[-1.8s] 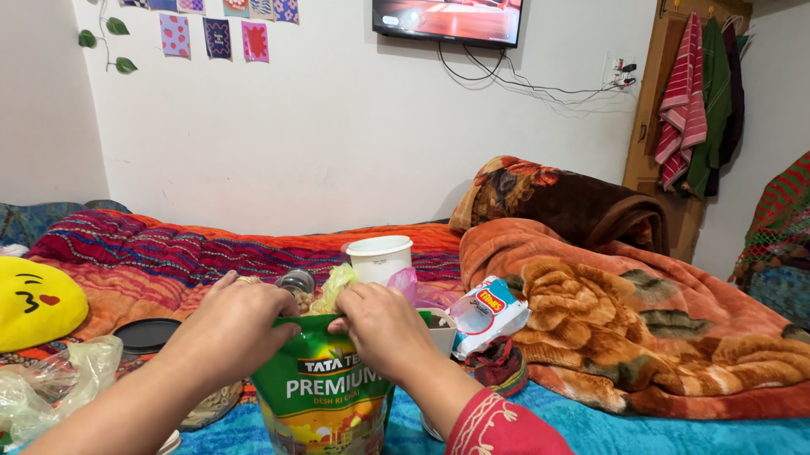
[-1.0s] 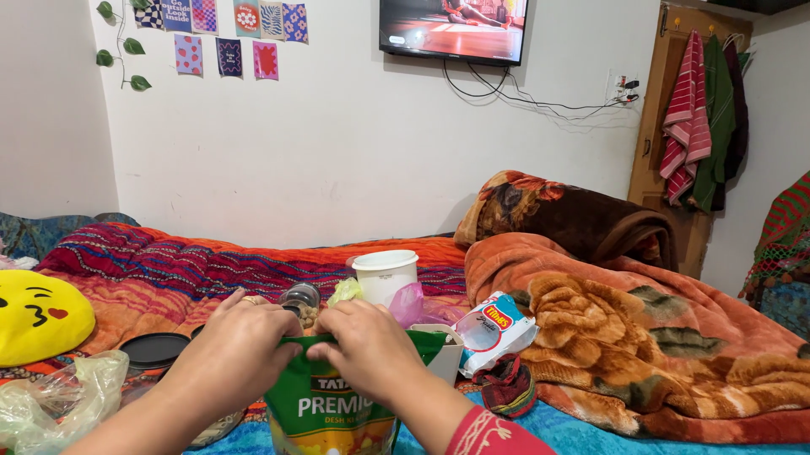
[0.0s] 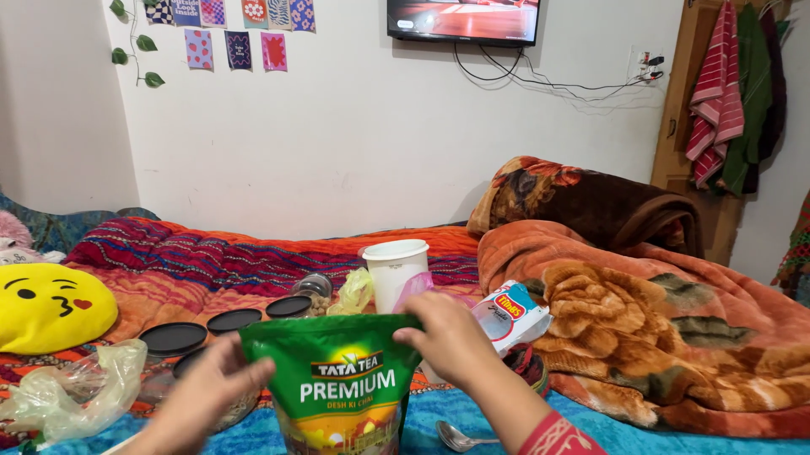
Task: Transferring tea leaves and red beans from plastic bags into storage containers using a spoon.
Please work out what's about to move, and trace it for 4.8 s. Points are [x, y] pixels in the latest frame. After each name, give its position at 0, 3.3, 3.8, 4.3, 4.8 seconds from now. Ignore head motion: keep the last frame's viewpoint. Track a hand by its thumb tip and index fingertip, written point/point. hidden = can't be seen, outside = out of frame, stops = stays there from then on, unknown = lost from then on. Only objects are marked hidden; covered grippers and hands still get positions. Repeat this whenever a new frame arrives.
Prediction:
beige container of tea leaves: hidden [450, 343] [423, 331] [290, 382] [282, 387]
metal spoon: [466, 440] hidden [571, 381] [588, 397] [588, 397]
left hand: [276, 368]/[269, 344] [457, 360]/[430, 320] [429, 343]/[396, 310] [295, 403]/[252, 366] [300, 416]/[244, 370]
right hand: [398, 336]/[407, 321] [570, 405]/[570, 406] [605, 426]/[593, 411] outside/[432, 429] [379, 445]/[391, 406]

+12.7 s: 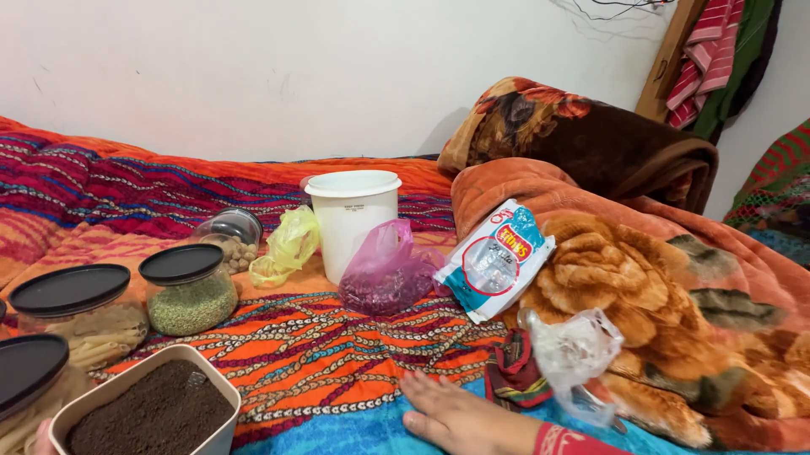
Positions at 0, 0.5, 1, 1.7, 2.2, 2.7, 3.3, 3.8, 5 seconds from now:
beige rectangular lid: hidden hidden outside outside outside outside outside outside [286, 443]
right hand: [407, 420]/[400, 383] outside/[402, 407] [499, 452]/[482, 415] outside/[313, 422] outside/[308, 452] outside/[308, 452] outside/[315, 450] outside/[315, 450] outside/[316, 442]

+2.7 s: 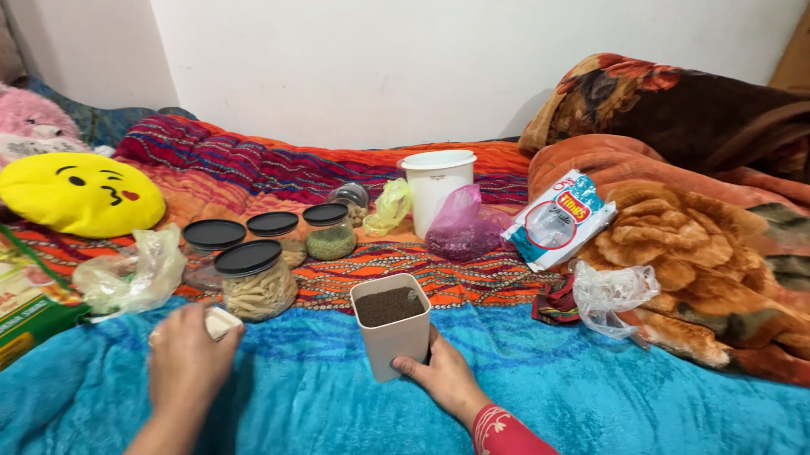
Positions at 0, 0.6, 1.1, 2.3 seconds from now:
beige rectangular lid: [221, 324] [258, 296] [302, 354] [397, 295]
left hand: [240, 329]/[211, 302] [278, 320]/[223, 274] [312, 364]/[319, 296] [405, 323]/[395, 279]

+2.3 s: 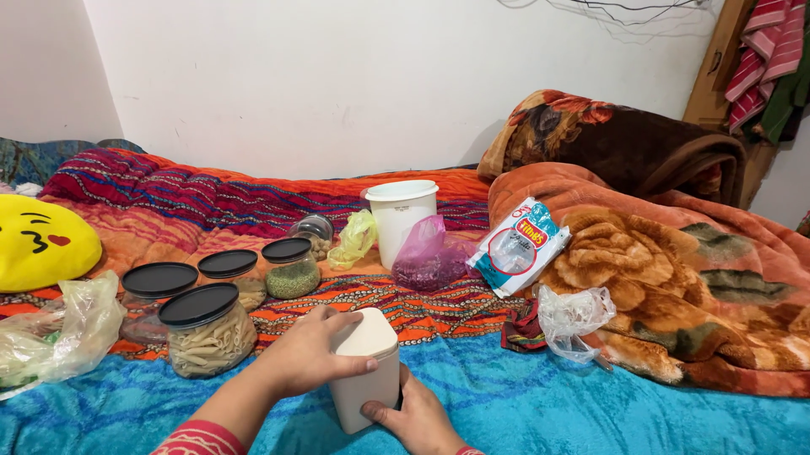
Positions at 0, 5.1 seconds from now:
empty clear jar: [148, 317] [384, 258]
round black jar lid: [159, 278] [375, 223]
left hand: [373, 365]/[360, 316] [351, 247]/[354, 241]
right hand: [365, 406]/[379, 358] [452, 288]/[423, 300]

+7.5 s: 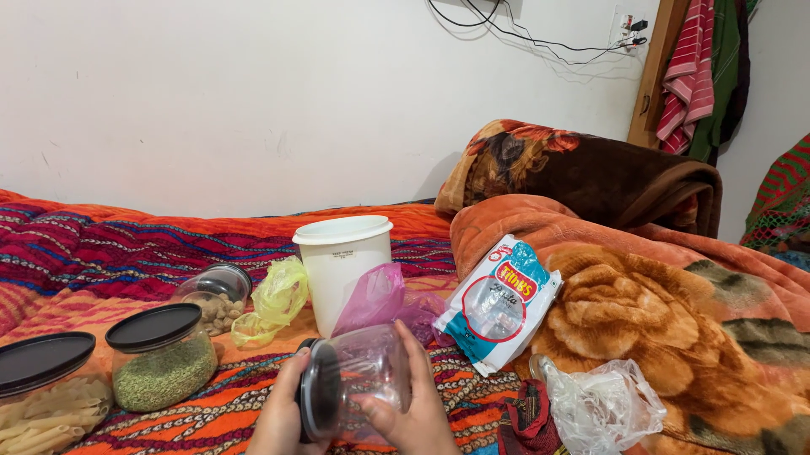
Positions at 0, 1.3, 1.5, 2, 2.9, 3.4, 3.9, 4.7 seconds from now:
empty clear jar: [363, 375] [447, 350] [455, 346] [453, 344] [424, 367] [424, 360] [471, 310] [399, 338]
round black jar lid: [316, 391] [208, 412] [192, 416] hidden hidden hidden hidden hidden
pink bag of red beans: [383, 303] [383, 303] [383, 303] [382, 319] [297, 396] [289, 388] [286, 384] [301, 386]
left hand: [307, 349]/[334, 356] [271, 387]/[242, 344] [372, 345]/[361, 302] [306, 280]/[310, 285] [243, 337]/[256, 321] [198, 331]/[213, 314] [187, 332]/[193, 318] [206, 340]/[212, 316]
right hand: [365, 400]/[398, 325] [503, 344]/[466, 346] [507, 349]/[472, 349] [504, 347]/[467, 347] [474, 364]/[459, 366] [415, 361]/[455, 310] [491, 317]/[500, 319] [405, 415]/[403, 399]

